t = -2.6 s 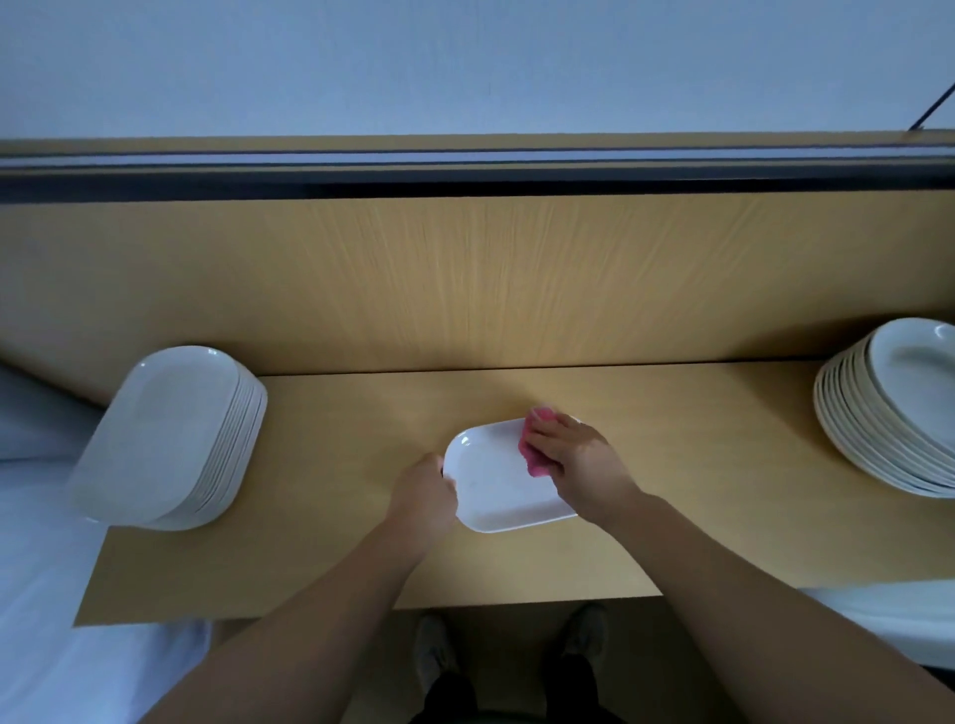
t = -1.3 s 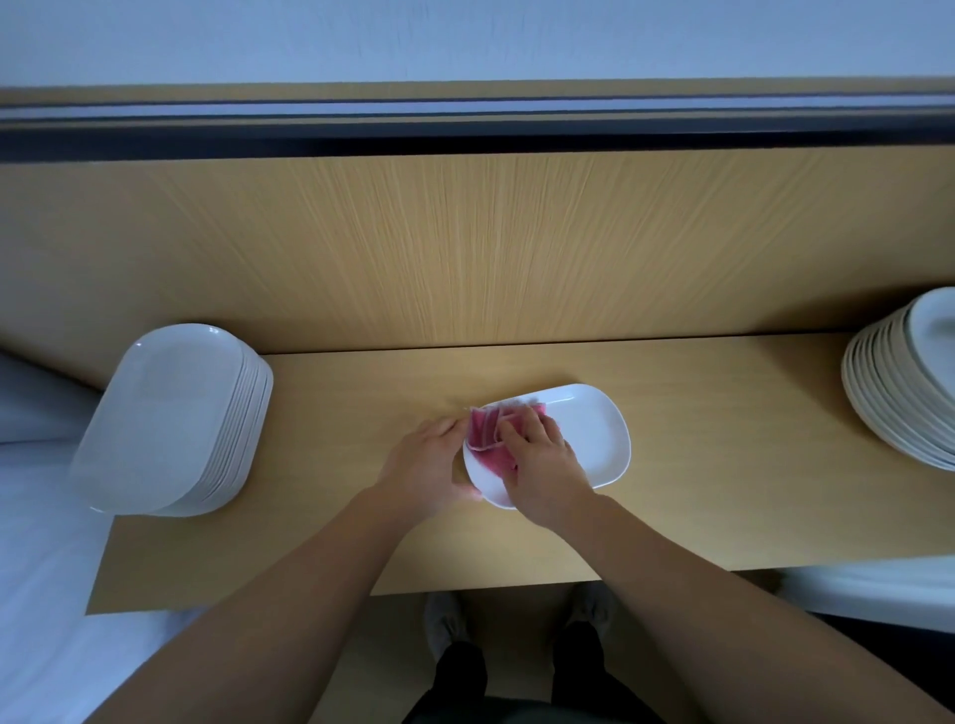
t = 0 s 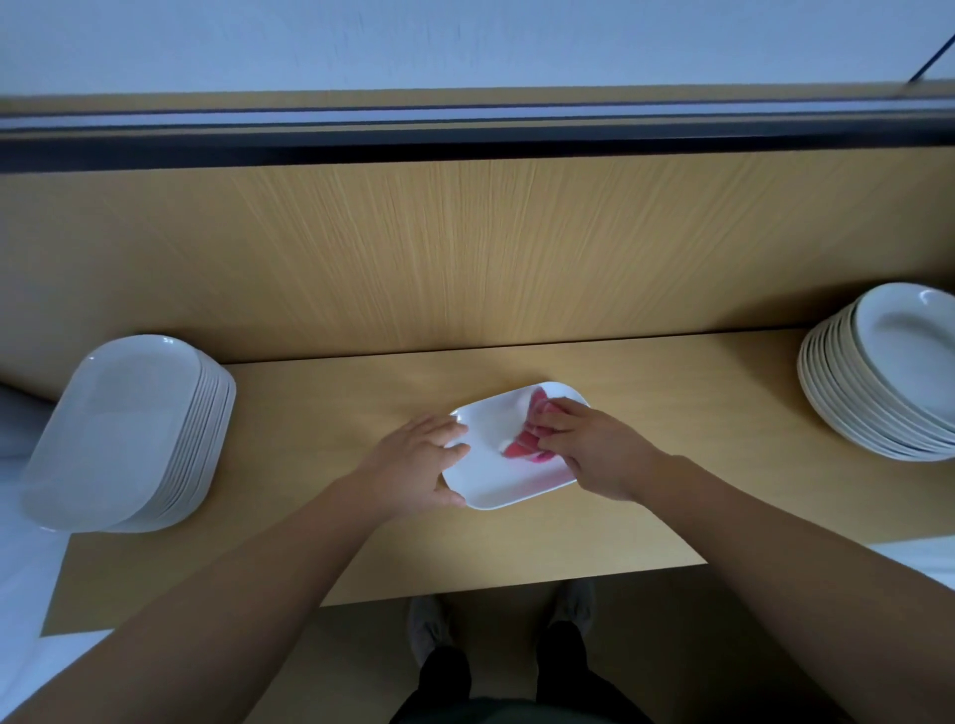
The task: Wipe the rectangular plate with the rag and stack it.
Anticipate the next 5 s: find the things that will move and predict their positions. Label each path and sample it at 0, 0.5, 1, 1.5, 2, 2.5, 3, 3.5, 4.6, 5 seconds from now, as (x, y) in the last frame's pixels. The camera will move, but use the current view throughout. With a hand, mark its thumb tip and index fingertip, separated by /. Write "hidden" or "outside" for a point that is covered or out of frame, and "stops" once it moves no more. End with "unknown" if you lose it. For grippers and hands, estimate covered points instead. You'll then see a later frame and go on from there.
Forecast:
pink rag: (534, 428) (545, 420) (554, 456) (552, 479) (579, 460) (598, 391) (572, 394) (477, 404) (526, 384) (560, 412)
white rectangular plate: (516, 445) (516, 444) (516, 444) (516, 445) (516, 442) (547, 400) (515, 434) (509, 443) (509, 447) (505, 455)
left hand: (465, 508)/(464, 450) (481, 496)/(486, 447) (483, 496)/(481, 451) (484, 501)/(480, 452) (477, 491)/(489, 457) (493, 423)/(491, 402) (471, 399)/(473, 398) (463, 448)/(478, 418) (463, 475)/(462, 407) (463, 493)/(452, 427)
right hand: (577, 460)/(542, 454) (575, 444)/(536, 405) (557, 479)/(550, 445) (576, 480)/(549, 468) (610, 465)/(578, 447) (625, 413)/(607, 390) (597, 419)/(575, 402) (499, 417)/(471, 414) (522, 380)/(525, 395) (559, 415)/(540, 414)

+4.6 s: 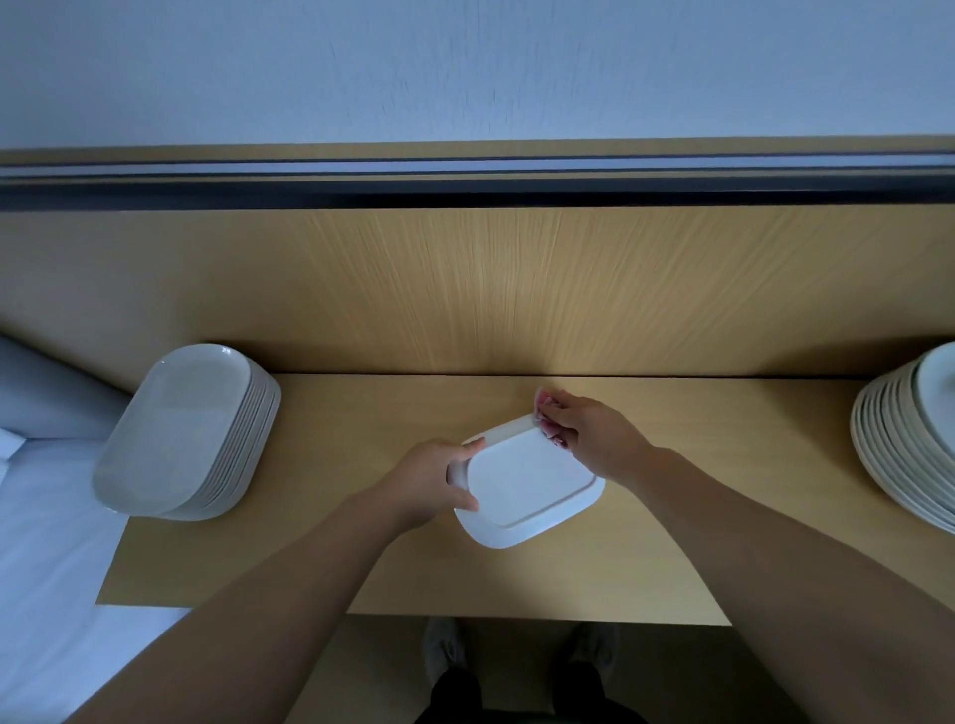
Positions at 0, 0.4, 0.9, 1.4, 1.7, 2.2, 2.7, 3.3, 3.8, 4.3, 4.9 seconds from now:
pink rag: (549, 418) (582, 449) (563, 470) (531, 471) (520, 473) (557, 423) (528, 430) (551, 410) (469, 426) (329, 455) (324, 465)
white rectangular plate: (527, 479) (521, 490) (517, 476) (515, 474) (519, 472) (513, 467) (517, 465) (531, 479) (369, 501) (60, 514) (91, 471)
left hand: (478, 503)/(484, 435) (477, 520)/(473, 453) (489, 514)/(465, 452) (489, 510)/(469, 440) (492, 512)/(468, 441) (492, 511)/(467, 443) (496, 512)/(470, 446) (491, 492)/(486, 473) (331, 532)/(336, 522) (101, 575)/(114, 556) (139, 508)/(173, 479)
right hand: (545, 414)/(547, 429) (581, 452)/(562, 448) (558, 486)/(554, 455) (548, 523)/(520, 487) (529, 530)/(496, 487) (573, 460)/(540, 426) (557, 475)/(510, 445) (556, 429)/(538, 404) (497, 443)/(453, 424) (358, 466)/(313, 451) (350, 489)/(314, 462)

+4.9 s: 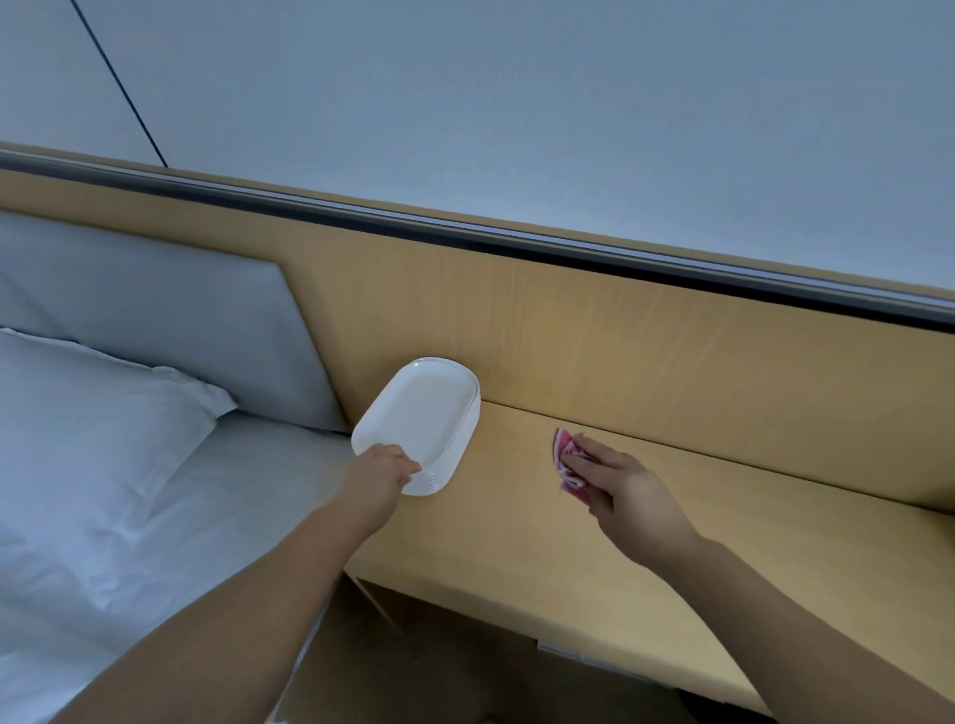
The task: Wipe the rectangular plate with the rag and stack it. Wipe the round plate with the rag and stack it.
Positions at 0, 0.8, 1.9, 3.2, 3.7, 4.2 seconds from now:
pink rag: (569, 461) (941, 561) outside outside outside outside
white rectangular plate: (416, 417) (436, 411) stops
white round plate: outside outside outside outside outside (834, 568)
left hand: (402, 462)/(420, 450) (768, 506)/(778, 486) outside outside (947, 510)/(941, 499) (758, 527)/(759, 524)
right hand: (587, 486)/(562, 457) (948, 604)/(934, 554) outside outside outside (944, 591)/(933, 576)

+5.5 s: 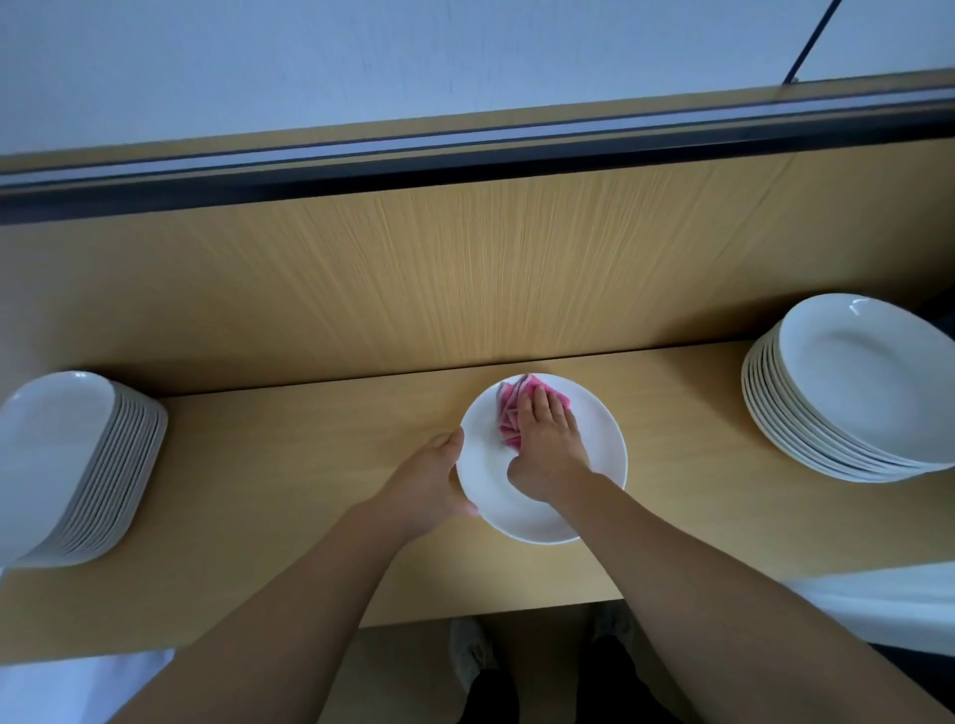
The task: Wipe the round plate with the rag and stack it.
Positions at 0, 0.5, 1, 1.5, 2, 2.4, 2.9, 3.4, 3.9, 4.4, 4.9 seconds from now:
pink rag: (525, 409) (491, 463) (530, 506) (534, 452) (537, 411) (580, 460) (580, 523) (676, 431) (683, 407) (683, 384) (684, 380)
white round plate: (542, 458) (541, 456) (540, 455) (539, 456) (538, 457) (537, 456) (536, 449) (540, 449) (539, 444) (604, 408) (594, 460)
left hand: (485, 512)/(466, 423) (484, 503)/(462, 418) (479, 501)/(469, 425) (494, 503)/(499, 452) (503, 516)/(497, 473) (500, 514)/(491, 472) (500, 516)/(488, 480) (624, 503)/(588, 460) (589, 490)/(592, 447) (593, 409)/(574, 400) (587, 399)/(580, 402)
right hand: (520, 454)/(528, 382) (506, 519)/(470, 448) (541, 547)/(507, 496) (566, 452)/(521, 450) (564, 430)/(524, 401) (569, 522)/(569, 451) (604, 523)/(597, 535) (688, 443)/(683, 449) (691, 410)/(670, 405) (694, 387)/(674, 386) (700, 370)/(676, 373)

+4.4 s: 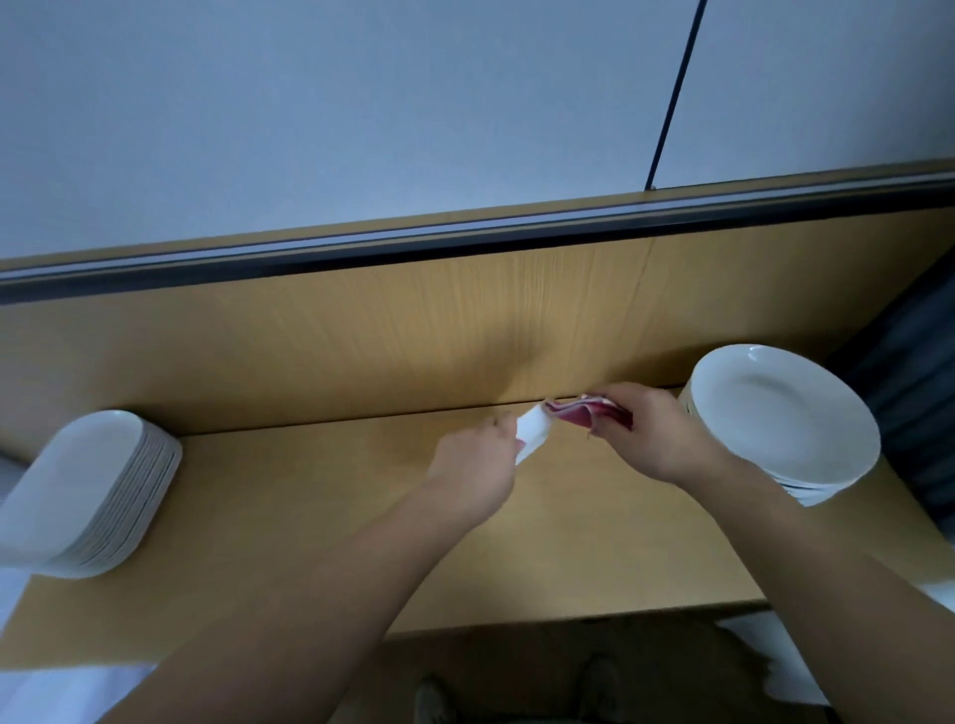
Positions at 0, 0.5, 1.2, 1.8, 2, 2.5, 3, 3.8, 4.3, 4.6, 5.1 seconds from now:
pink rag: (583, 411) (576, 405) (489, 424) (457, 417) (446, 423) (499, 439) (505, 446) (525, 504) (530, 484) (524, 468) (495, 435)
white round plate: (527, 433) (517, 476) (468, 463) (456, 467) (454, 471) (453, 481) (450, 486) (458, 470) (464, 457) (467, 461) (477, 462)
left hand: (516, 433)/(505, 428) (510, 424)/(509, 429) (454, 486)/(446, 419) (444, 493)/(434, 430) (445, 496)/(430, 435) (446, 510)/(431, 447) (454, 519)/(439, 454) (455, 503)/(438, 461) (462, 499)/(448, 455) (462, 505)/(448, 460) (467, 499)/(456, 458)
right hand: (592, 413)/(576, 413) (588, 397)/(568, 399) (490, 411)/(498, 387) (477, 429)/(449, 414) (466, 434)/(431, 428) (517, 449)/(488, 431) (523, 454)/(490, 437) (524, 537)/(509, 505) (538, 519)/(518, 474) (546, 507)/(523, 465) (504, 447)/(474, 427)

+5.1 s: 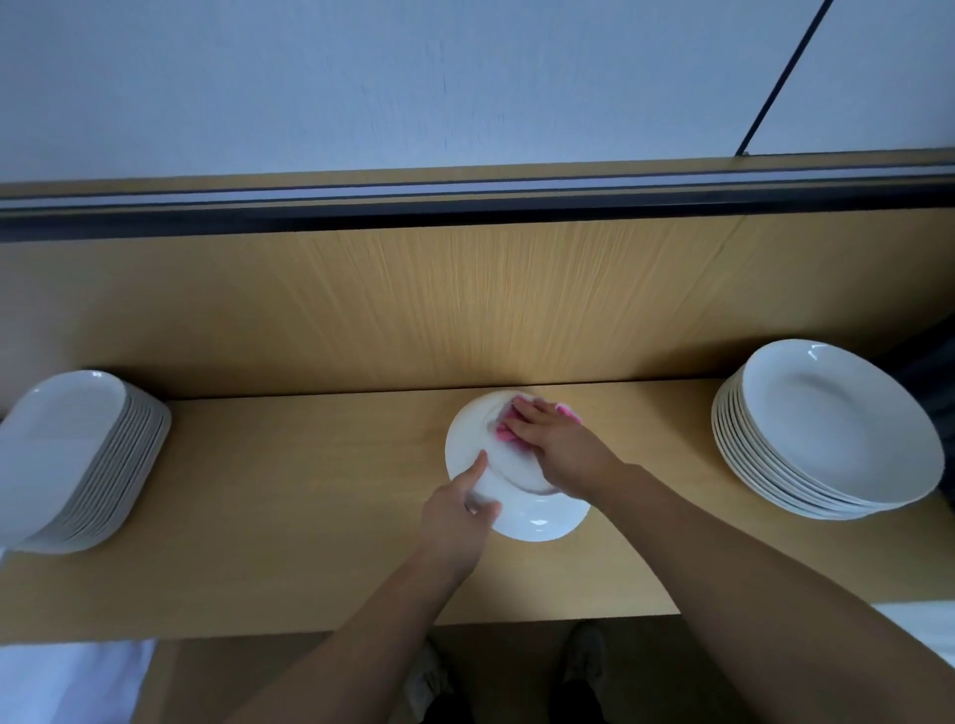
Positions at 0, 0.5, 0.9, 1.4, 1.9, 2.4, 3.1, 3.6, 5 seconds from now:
pink rag: (522, 422) (549, 471) (573, 442) (522, 421) (369, 440) (301, 448) (386, 441) (723, 416) (942, 372)
white round plate: (518, 464) (526, 462) (552, 464) (455, 474) (193, 521) (144, 519) (161, 508) (241, 493) hidden
white round plate: (843, 422) (843, 422) (843, 422) (843, 422) (843, 422) (843, 422) (843, 422) (843, 422) (872, 416)
left hand: (493, 493)/(480, 447) (501, 489)/(473, 436) (510, 466)/(498, 445) (419, 470)/(409, 447) (233, 528)/(243, 494) (199, 557)/(225, 514) (287, 513)/(299, 494) (608, 424)/(611, 401) (752, 375)/(750, 369)
right hand: (532, 437)/(499, 412) (562, 489)/(530, 459) (590, 446)/(558, 425) (568, 428)/(513, 413) (421, 441)/(361, 438) (351, 451)/(286, 457) (427, 449)/(371, 445) (757, 444)/(719, 409) outside/(947, 354)

